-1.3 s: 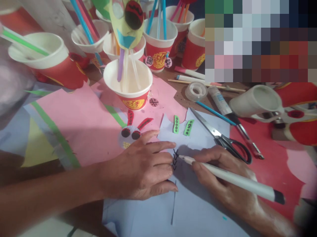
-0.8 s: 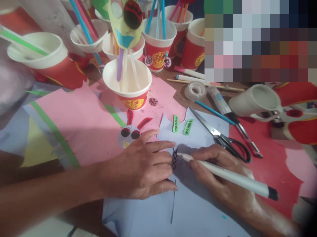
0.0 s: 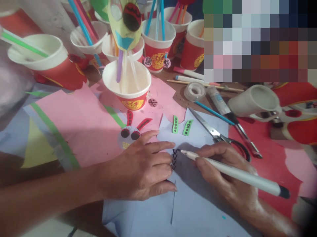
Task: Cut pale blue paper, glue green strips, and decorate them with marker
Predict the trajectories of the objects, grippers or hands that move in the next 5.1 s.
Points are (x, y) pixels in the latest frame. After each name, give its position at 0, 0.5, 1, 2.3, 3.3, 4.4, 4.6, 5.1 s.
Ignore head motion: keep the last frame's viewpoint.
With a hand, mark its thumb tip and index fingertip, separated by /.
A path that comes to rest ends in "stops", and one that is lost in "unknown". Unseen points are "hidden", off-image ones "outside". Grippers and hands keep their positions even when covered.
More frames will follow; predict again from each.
white marker with black end: (234, 173) (231, 170) (233, 170) (224, 177) (225, 176) (224, 175) (227, 174) (220, 171)
left hand: (176, 187)/(168, 177) (177, 187)/(168, 179) (177, 187)/(168, 179) (178, 186)/(169, 177) (177, 177)/(170, 170) (177, 180)/(167, 173) stops
right hand: (198, 156)/(200, 159) (200, 156)/(203, 147) (199, 155)/(202, 155) (193, 157)/(196, 161) (193, 157)/(196, 160) (193, 157)/(195, 160) (194, 157)/(196, 160) (190, 157)/(192, 157)

